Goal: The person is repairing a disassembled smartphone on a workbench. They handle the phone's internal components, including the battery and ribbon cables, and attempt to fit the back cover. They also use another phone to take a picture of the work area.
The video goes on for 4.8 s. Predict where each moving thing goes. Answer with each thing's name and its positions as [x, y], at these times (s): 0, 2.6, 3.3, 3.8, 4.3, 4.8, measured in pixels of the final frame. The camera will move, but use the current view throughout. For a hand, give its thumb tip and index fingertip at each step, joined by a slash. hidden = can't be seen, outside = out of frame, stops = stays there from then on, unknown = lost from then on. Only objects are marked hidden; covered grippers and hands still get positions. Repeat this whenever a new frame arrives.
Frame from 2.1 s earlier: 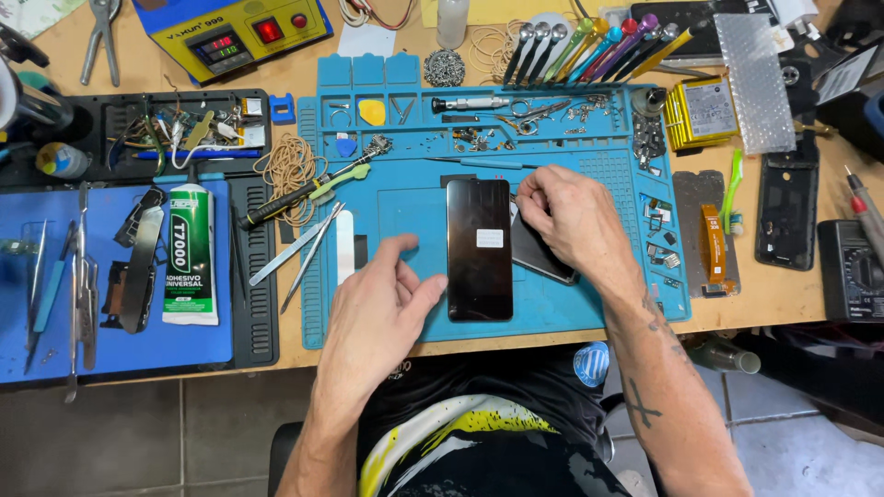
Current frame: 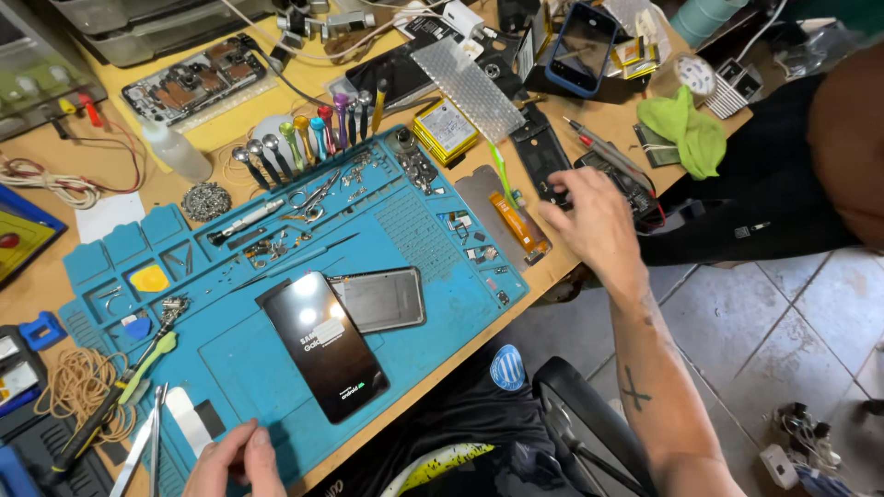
cracked phone screen with orange ribbon cable: [503, 218] [243, 399] [234, 417] stops
smartphone in blue case: [581, 48] hidden hidden [613, 308] [439, 454] [377, 479]
small light-green plastic tool: [148, 366] [148, 366] [148, 366] [137, 363] [23, 462] [23, 462]
left hand: [261, 439]/[260, 434] [346, 422]/[239, 438] [255, 432]/[214, 424] [114, 399]/[101, 404] outside/[278, 465] outside

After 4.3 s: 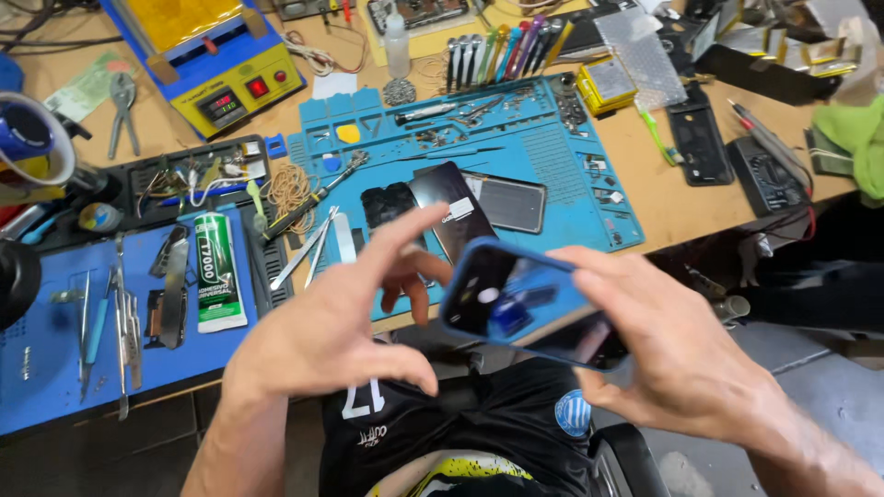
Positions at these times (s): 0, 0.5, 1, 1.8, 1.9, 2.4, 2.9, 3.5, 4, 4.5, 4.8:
cracked phone screen with orange ribbon cable: [391, 218] [391, 218] [391, 218] [391, 218] [391, 218] [393, 241] [396, 239] [390, 230] stops
smartphone in blue case: [536, 304] [482, 299] [487, 249] [634, 161] [635, 160] [591, 220] [501, 250] [480, 251] [460, 261] [438, 286] [433, 303]
left hand: [443, 370]/[442, 218] [447, 379]/[400, 274] [431, 338]/[389, 231] [482, 291]/[446, 223] [483, 287]/[447, 221] [424, 298]/[380, 256] [423, 301]/[385, 260] [417, 336]/[353, 239] [391, 344]/[326, 248] [377, 364]/[313, 275] [376, 374]/[318, 295]
right hand: [587, 372]/[579, 276] [582, 339]/[555, 199] [567, 266]/[558, 211] [743, 192]/[729, 124] [745, 192]/[731, 124] [687, 243]/[671, 178] [572, 268]/[567, 209] [558, 260]/[554, 193] [552, 268]/[532, 189] [483, 300]/[512, 219] [491, 364]/[497, 267]

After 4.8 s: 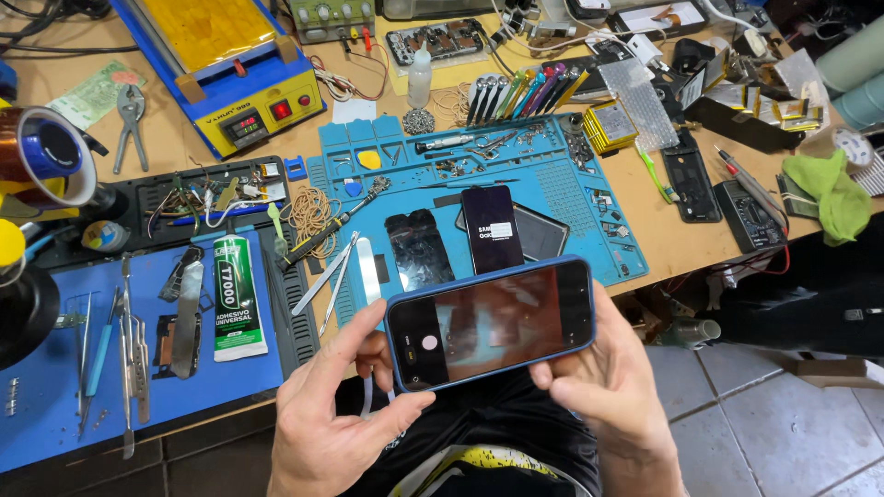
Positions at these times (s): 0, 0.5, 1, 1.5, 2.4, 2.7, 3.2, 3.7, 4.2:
cracked phone screen with orange ribbon cable: [420, 251] [420, 251] [420, 251] [420, 251] [420, 251] [420, 251] [421, 251] [425, 245] [428, 232]
smartphone in blue case: [490, 324] [494, 344] [497, 341] [527, 350] [466, 394] [553, 335] [653, 324] [642, 309] [669, 303]
left hand: [430, 396]/[374, 315] [430, 412]/[381, 327] [431, 413]/[378, 328] [489, 429]/[414, 311] [434, 434]/[426, 381] [530, 357]/[511, 317] [444, 311]/[410, 268] [440, 298]/[423, 269] [440, 232]/[439, 224]
right hand: [552, 386]/[549, 289] [533, 396]/[579, 279] [537, 394]/[580, 278] [593, 433]/[575, 280] [537, 367]/[491, 359] [631, 346]/[604, 314] [708, 299]/[680, 279] [698, 284]/[667, 268] [733, 272]/[699, 254]

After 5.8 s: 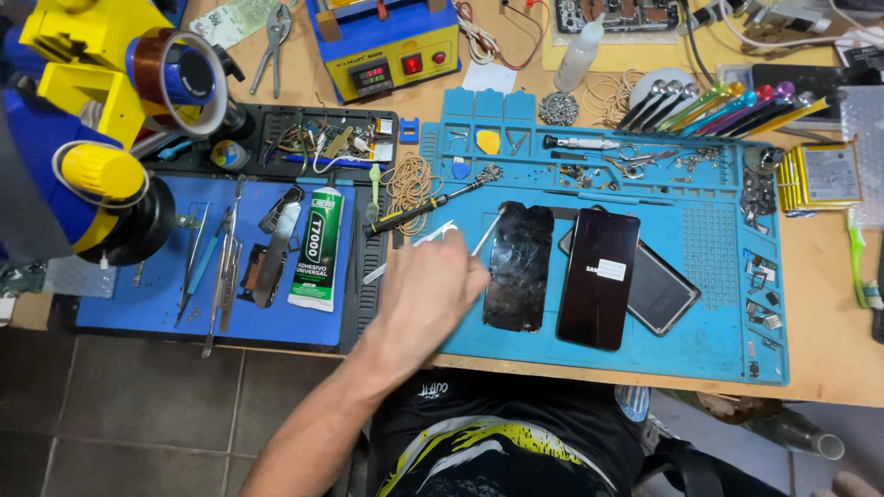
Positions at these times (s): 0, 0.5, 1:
thin metal spudger: [486, 235] [472, 257] [472, 257]
silver tweezers: [380, 272] [440, 235] hidden
left hand: [461, 272]/[455, 282] [425, 218]/[425, 211] [473, 182]/[478, 182]

